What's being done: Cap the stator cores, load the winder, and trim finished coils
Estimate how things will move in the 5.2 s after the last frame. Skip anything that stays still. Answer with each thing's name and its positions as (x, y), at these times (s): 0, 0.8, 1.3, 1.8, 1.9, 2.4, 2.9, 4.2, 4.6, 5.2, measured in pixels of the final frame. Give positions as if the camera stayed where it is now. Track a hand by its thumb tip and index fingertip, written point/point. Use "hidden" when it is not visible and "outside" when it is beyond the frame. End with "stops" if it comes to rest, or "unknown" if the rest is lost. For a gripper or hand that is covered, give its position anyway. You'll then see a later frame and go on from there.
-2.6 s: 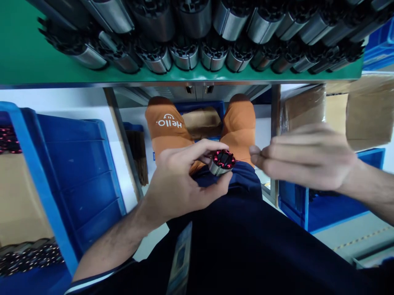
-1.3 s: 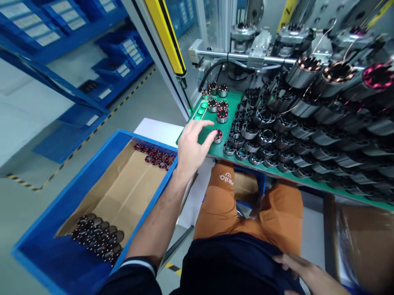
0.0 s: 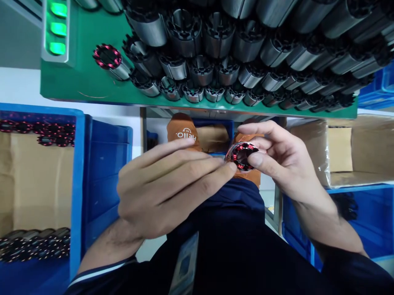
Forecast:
red-wound stator: (243, 157) (257, 158) (239, 168) (233, 170) (231, 171) (229, 172) (226, 169) (234, 168) (237, 185) (235, 176)
left hand: (223, 175)/(244, 176) (231, 152)/(226, 158) (229, 158)/(226, 162) (244, 184)/(246, 157) (242, 180)/(244, 160) (240, 178)/(242, 144) (245, 170)/(235, 157) (232, 168)/(232, 159) (245, 199)/(254, 183) (236, 182)/(243, 170)
right hand: (238, 156)/(239, 132) (254, 157)/(250, 129) (237, 179)/(241, 145) (228, 184)/(232, 147) (231, 178)/(235, 156) (231, 181)/(238, 163) (234, 183)/(240, 166) (241, 178)/(245, 176) unknown

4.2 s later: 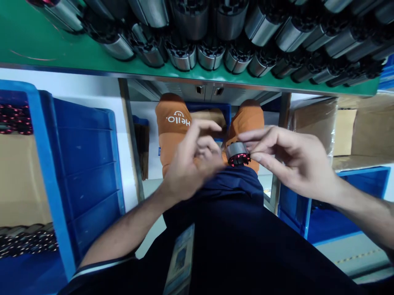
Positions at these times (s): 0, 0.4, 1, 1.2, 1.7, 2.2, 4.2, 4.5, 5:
red-wound stator: (238, 154) (241, 175) (238, 164) (242, 159) (238, 167) (234, 165) outside stops
copper-wound stator: hidden hidden hidden hidden hidden hidden hidden (220, 136) (248, 130)
left hand: (236, 154)/(234, 145) (250, 189)/(261, 171) (238, 170)/(249, 157) (239, 167)/(249, 172) (240, 170)/(246, 160) (237, 174)/(243, 157) unknown

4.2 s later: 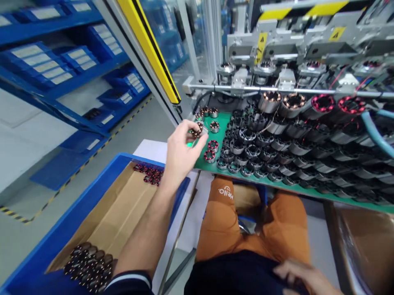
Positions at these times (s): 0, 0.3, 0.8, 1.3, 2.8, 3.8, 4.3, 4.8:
copper-wound stator: (198, 129) (268, 220) (283, 220) (288, 219) (270, 227) (277, 231) (283, 244) (283, 252)
left hand: (209, 140)/(203, 134) (269, 233)/(264, 201) (256, 221)/(264, 229) (282, 220)/(276, 218) (282, 240)/(282, 220) (290, 235)/(287, 222) (298, 237)/(291, 243) (291, 260)/(297, 253)

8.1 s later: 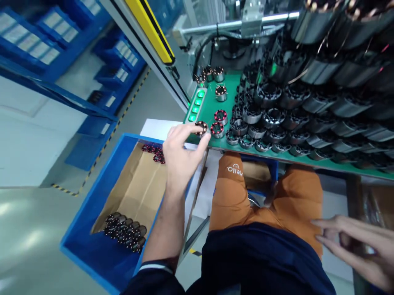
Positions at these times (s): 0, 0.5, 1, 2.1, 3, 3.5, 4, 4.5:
copper-wound stator: (201, 129) (208, 118) stops
copper-wound stator: (221, 93) (221, 93) (228, 104) (338, 202) (328, 220) (310, 227) (300, 214) (297, 214)
left hand: (208, 134)/(206, 136) (209, 103)/(212, 98) (237, 112)/(230, 101) (287, 195)/(288, 188) (289, 197)/(276, 193) (317, 243)/(330, 213) (328, 233)/(317, 205) (321, 222)/(309, 206)

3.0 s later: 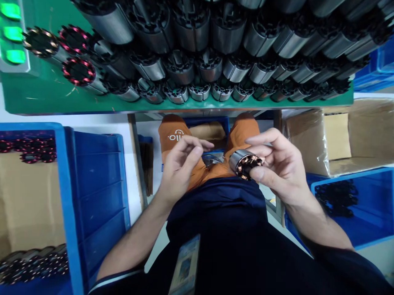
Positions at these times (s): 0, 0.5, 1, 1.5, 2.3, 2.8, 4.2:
copper-wound stator: (246, 165) (231, 179) (220, 169) (219, 170) (234, 166) (236, 183) (235, 174)
left hand: (214, 153)/(206, 152) (241, 188)/(244, 158) (244, 179)/(232, 154) (242, 168)/(229, 157) (226, 163)/(230, 165) (245, 194)/(248, 180) (232, 178)/(245, 187)
right hand: (241, 173)/(244, 143) (232, 177)/(237, 167) (229, 179)/(234, 168) (222, 172)/(229, 157) (245, 180)/(248, 179) unknown

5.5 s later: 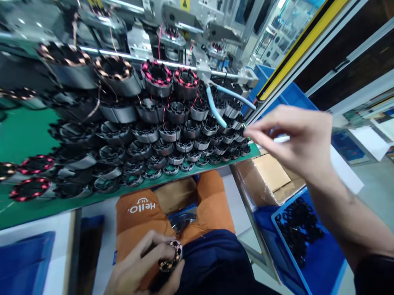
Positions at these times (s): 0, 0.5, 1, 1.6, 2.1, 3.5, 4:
copper-wound stator: hidden hidden (113, 263) (141, 260) (141, 247) (123, 243) hidden
blue-handled wire cutters: (215, 93) (213, 88) (214, 238) (176, 246) (177, 233) (176, 222) hidden
right hand: (242, 134)/(242, 136) (226, 88)/(226, 90) (200, 238)/(193, 226) (188, 253)/(156, 242) (181, 241)/(161, 238) (181, 230)/(170, 214) unknown

